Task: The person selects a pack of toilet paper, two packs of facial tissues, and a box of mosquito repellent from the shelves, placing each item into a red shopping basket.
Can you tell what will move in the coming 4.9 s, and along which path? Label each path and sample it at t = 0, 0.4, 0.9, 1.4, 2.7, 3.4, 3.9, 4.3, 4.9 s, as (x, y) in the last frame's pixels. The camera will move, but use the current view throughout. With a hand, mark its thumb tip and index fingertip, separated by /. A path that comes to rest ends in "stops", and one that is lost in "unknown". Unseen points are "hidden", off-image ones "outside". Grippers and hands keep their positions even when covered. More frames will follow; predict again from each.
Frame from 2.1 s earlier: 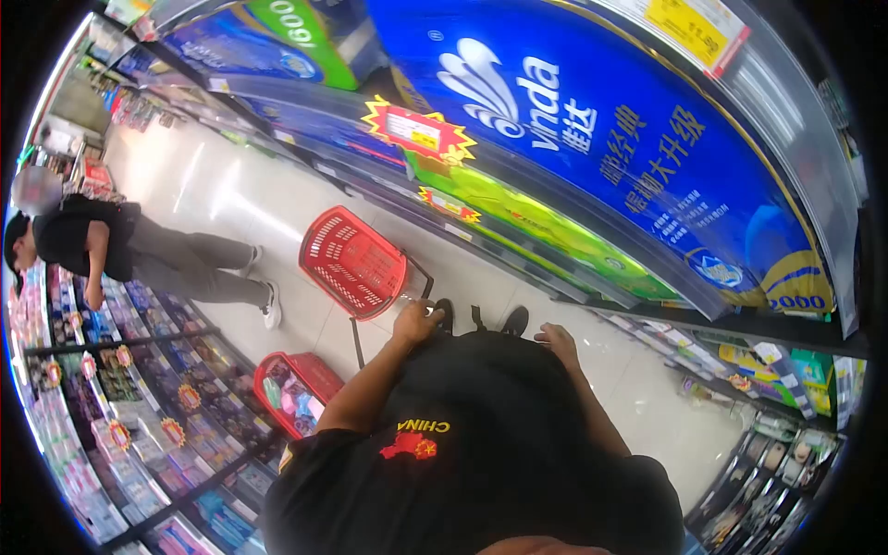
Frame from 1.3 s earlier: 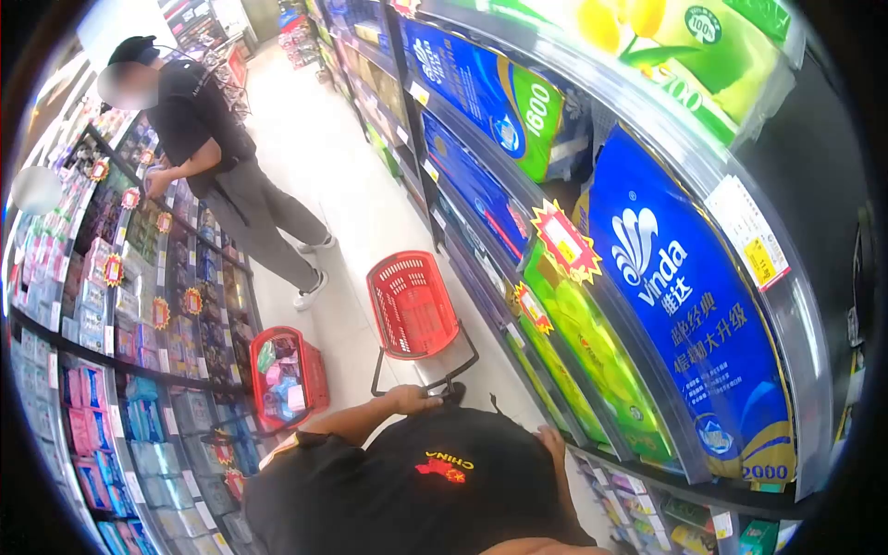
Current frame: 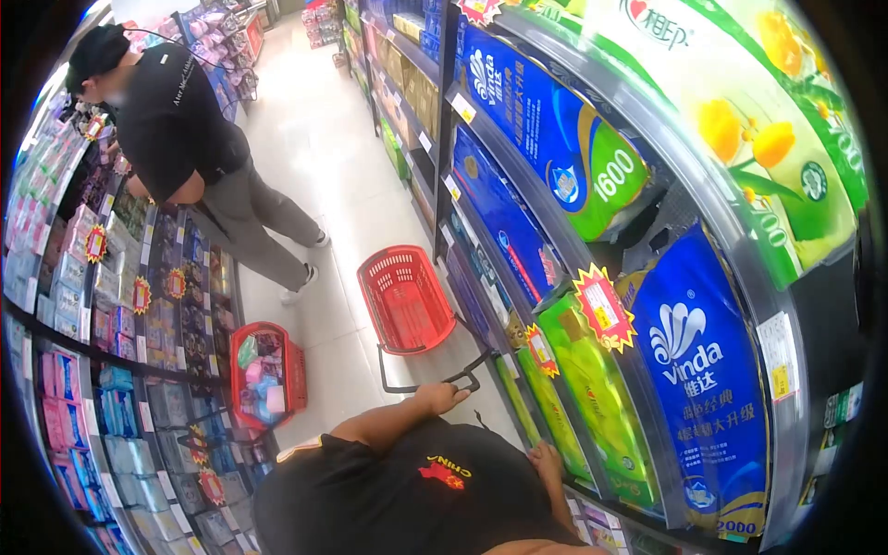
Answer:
red wheeled shopping basket: (407, 300) (388, 275) (394, 252) (396, 234) (356, 176) (374, 159) (362, 138) (348, 129) (339, 118)
left hand: (468, 394)/(453, 398) (455, 353)/(441, 363) (450, 325)/(436, 334) (449, 314)/(434, 324) (393, 237)/(384, 251) (404, 212)/(395, 225) (394, 180)/(386, 195) (378, 176)/(370, 191) (359, 165)/(352, 177)
right hand: (542, 442)/(535, 447) (504, 429)/(504, 433) (524, 404)/(522, 411) (530, 395)/(528, 403) (453, 271)/(454, 274) (460, 143)/(461, 138) (432, 84)/(439, 72) (438, 77)/(441, 70) (437, 77)/(439, 73)

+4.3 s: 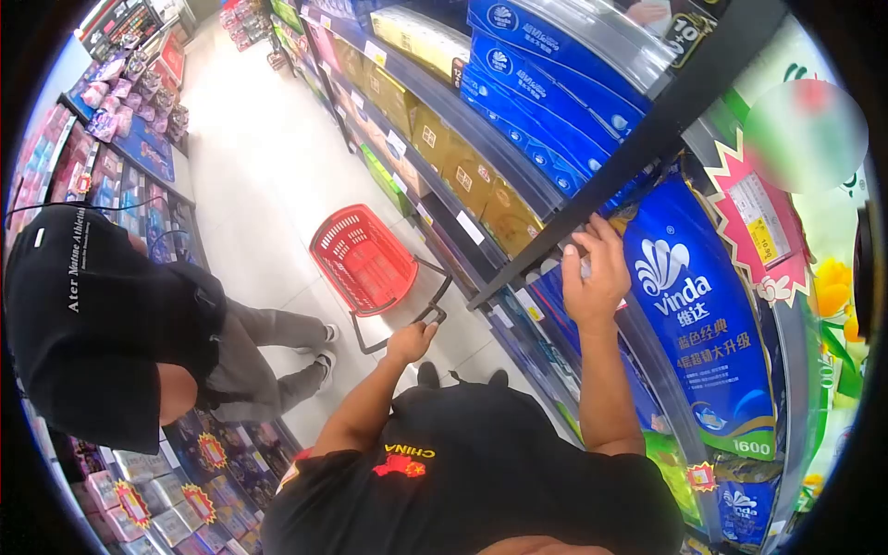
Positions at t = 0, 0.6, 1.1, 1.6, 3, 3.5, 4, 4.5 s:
red wheeled shopping basket: (364, 259) (338, 232) (331, 195) (317, 168) (277, 130) (270, 119) stops
left hand: (435, 324)/(424, 335) (396, 304)/(387, 313) (375, 253)/(366, 264) (355, 232)/(345, 238) (307, 179)/(302, 186) (299, 164)/(296, 170) stops
right hand: (575, 248)/(582, 234) (569, 243)/(574, 235) (465, 176)/(466, 171) (425, 101)/(426, 95) (391, 30)/(403, 10) (391, 33)/(417, 7) (381, 33)/(406, 8) (353, 12)/(364, 1)

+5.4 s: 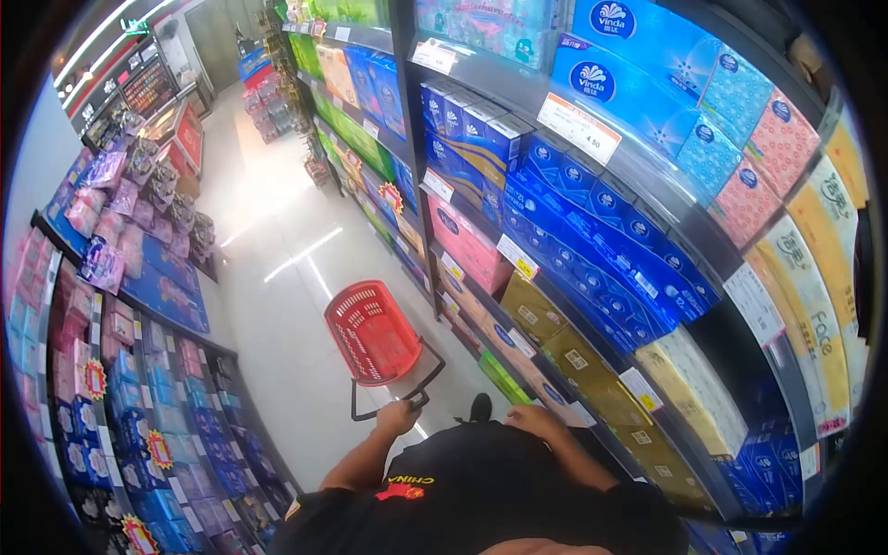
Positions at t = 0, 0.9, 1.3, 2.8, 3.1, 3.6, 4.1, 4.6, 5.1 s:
red wheeled shopping basket: (373, 333) (349, 269) (330, 248) (303, 195) (289, 182) (284, 174) (291, 168) (290, 161) (283, 159)
left hand: (420, 410)/(412, 411) (394, 344)/(386, 346) (364, 323)/(358, 326) (330, 244)/(327, 248) (317, 222)/(314, 228) (301, 218)/(299, 223) (304, 208)/(302, 213) (308, 193)/(305, 201) (306, 189)/(304, 196)
right hand: (506, 423)/(510, 416) (509, 377)/(512, 385) (459, 346)/(461, 353) (428, 287)/(432, 294) (385, 255)/(388, 262) (373, 244)/(374, 252) (380, 222)/(380, 229) (385, 231)/(386, 238) (357, 205)/(360, 213)

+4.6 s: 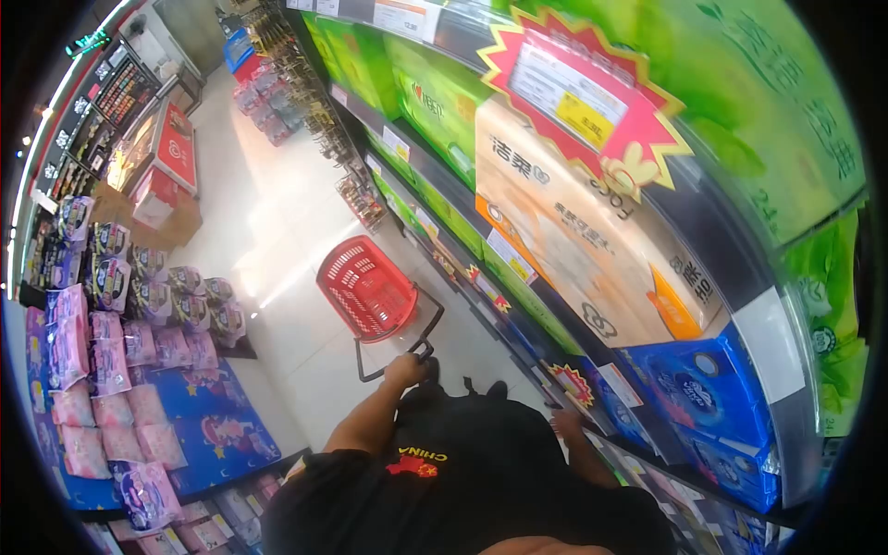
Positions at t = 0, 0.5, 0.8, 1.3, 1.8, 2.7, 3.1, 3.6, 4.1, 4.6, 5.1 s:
red wheeled shopping basket: (366, 289) (345, 270) (337, 265) (338, 267) (348, 266) (346, 274) (352, 288) (355, 302) (348, 313) (366, 339) (379, 359)
left hand: (427, 364)/(418, 366) (414, 345)/(407, 345) (402, 345)/(392, 347) (391, 351)/(382, 351) (397, 346)/(387, 350) (408, 337)/(401, 339) (412, 348)/(405, 347) (411, 355)/(405, 352) (409, 376)/(407, 365) (409, 422)/(419, 404) (399, 433)/(406, 423)
right hand: (551, 411)/(551, 415) (521, 392)/(520, 395) (511, 404)/(512, 408) (507, 399)/(508, 401) (517, 384)/(516, 389) (511, 379)/(511, 383) (505, 379)/(506, 383) (466, 366)/(475, 356) (402, 374)/(403, 353) (411, 418)/(414, 404) (408, 436)/(413, 424)

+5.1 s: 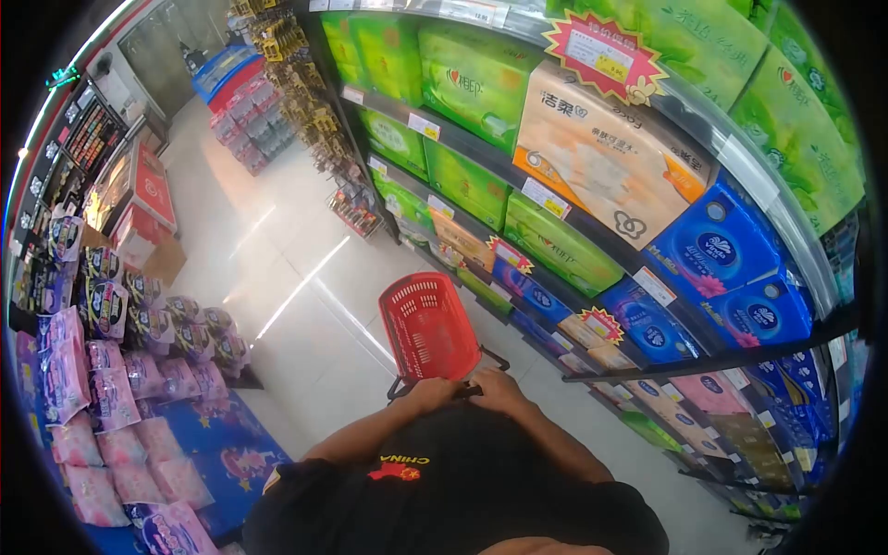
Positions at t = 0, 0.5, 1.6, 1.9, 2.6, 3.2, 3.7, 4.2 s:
red wheeled shopping basket: (429, 327) (409, 334) (417, 338) (431, 341) (410, 304) (428, 311) (431, 312) (426, 291)
left hand: (461, 399)/(464, 390) (394, 388)/(402, 381) (383, 370)/(389, 358) (396, 353)/(405, 346) (346, 282)/(353, 282) (366, 227)/(372, 225) (368, 105)/(371, 95) (354, 45)/(351, 28)
right hand: (472, 398)/(475, 385) (409, 399)/(424, 392) (385, 384)/(401, 390) (394, 367)/(403, 379) (383, 313)/(386, 330) (411, 307)/(412, 323) (406, 317)/(407, 333) (379, 289)/(384, 304)

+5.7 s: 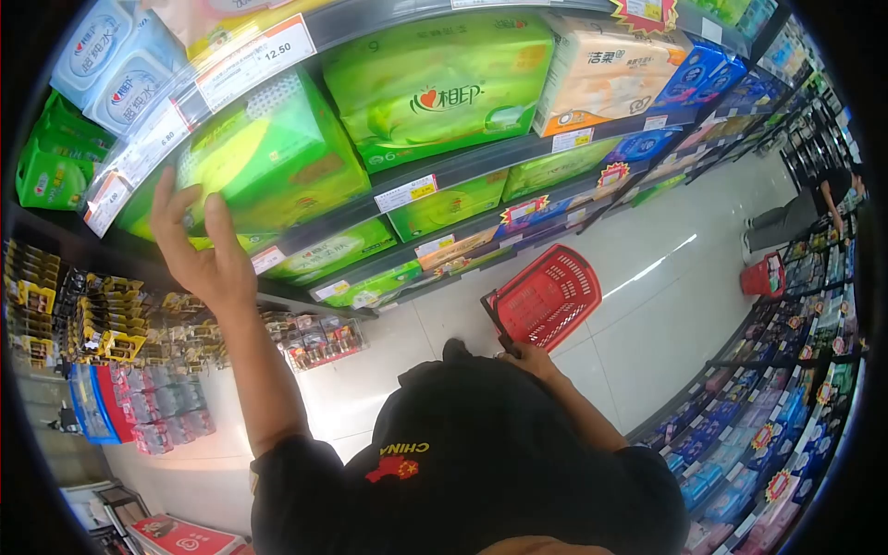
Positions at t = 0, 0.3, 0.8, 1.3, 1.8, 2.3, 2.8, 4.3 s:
green three-pack of facial tissues: (271, 164) (270, 165) (265, 172) (270, 169) (269, 167) (264, 222) (388, 272) (481, 285)
left hand: (213, 195)/(198, 186) (197, 203)/(181, 196) (201, 204)/(158, 182) (187, 208)/(184, 188) (171, 209)/(168, 189) (129, 251)/(130, 218) (310, 251)/(311, 232) (452, 274)/(457, 261)
right hand: (501, 357)/(513, 355) (502, 361)/(513, 358) (504, 358)/(515, 356) (506, 356)/(516, 354) (506, 356)/(517, 355) (509, 355)/(517, 353) (511, 354)/(520, 353) (515, 310)/(523, 282)

